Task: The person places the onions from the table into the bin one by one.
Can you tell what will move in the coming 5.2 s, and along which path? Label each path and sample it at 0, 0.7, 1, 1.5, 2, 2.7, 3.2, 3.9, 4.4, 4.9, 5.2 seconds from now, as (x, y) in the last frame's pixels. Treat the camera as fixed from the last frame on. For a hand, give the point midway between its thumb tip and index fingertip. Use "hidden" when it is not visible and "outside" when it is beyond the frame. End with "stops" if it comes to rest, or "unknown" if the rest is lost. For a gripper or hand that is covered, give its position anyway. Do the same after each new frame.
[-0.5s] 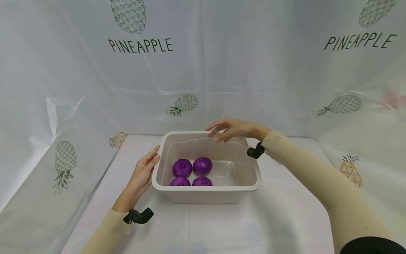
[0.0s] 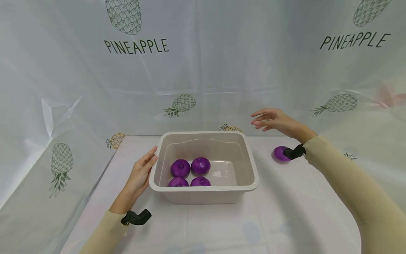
purple onion: (282, 154) (282, 154) (282, 154) (283, 153) (284, 153) (283, 134) (264, 123) (226, 131) (219, 144) (216, 150) (215, 152)
right hand: (256, 120) (286, 137) (286, 145) (285, 149) (286, 149) (286, 128) (267, 116) (226, 126) (216, 141) (211, 148) (211, 151)

